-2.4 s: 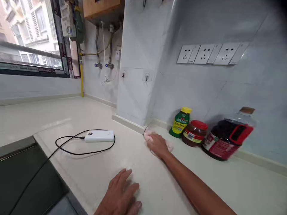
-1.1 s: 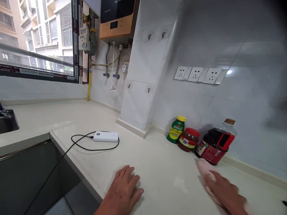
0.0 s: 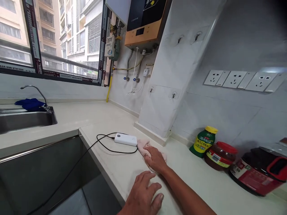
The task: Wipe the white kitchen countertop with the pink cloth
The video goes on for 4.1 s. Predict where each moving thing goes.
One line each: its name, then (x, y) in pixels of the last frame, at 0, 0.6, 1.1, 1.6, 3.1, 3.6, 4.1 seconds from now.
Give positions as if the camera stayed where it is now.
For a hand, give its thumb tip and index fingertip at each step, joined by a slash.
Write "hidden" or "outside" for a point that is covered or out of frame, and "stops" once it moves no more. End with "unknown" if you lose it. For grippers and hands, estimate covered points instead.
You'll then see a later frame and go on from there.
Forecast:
pink cloth: (150, 152) (126, 188) (225, 198) hidden outside outside outside
left hand: (160, 195)/(161, 189) (112, 179)/(117, 171) (135, 171)/(136, 168) (138, 169)/(137, 164) (139, 170)/(136, 167) stops
right hand: (147, 157)/(143, 149) (122, 199)/(115, 182) (231, 200)/(224, 191) unknown

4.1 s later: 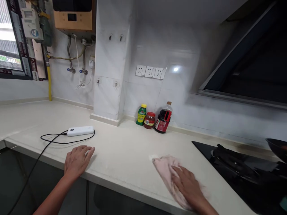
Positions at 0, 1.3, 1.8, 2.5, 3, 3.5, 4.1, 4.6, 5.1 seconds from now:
pink cloth: (173, 176) (189, 146) (226, 197) (217, 214) outside (167, 194) (167, 192) (162, 191) (101, 169)
right hand: (175, 176)/(172, 169) (192, 146)/(193, 145) (235, 199)/(230, 193) outside outside (194, 188)/(187, 176) (176, 196)/(177, 179) (163, 203)/(167, 177) (98, 186)/(103, 163)

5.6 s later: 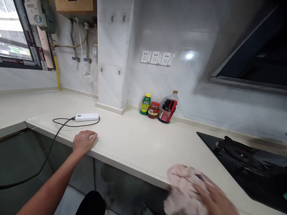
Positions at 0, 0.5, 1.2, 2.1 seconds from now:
pink cloth: (130, 163) (159, 177) (115, 191) (121, 202)
left hand: (95, 135)/(95, 136) (96, 135)/(96, 136) (110, 204)/(117, 183) (115, 173)/(114, 165)

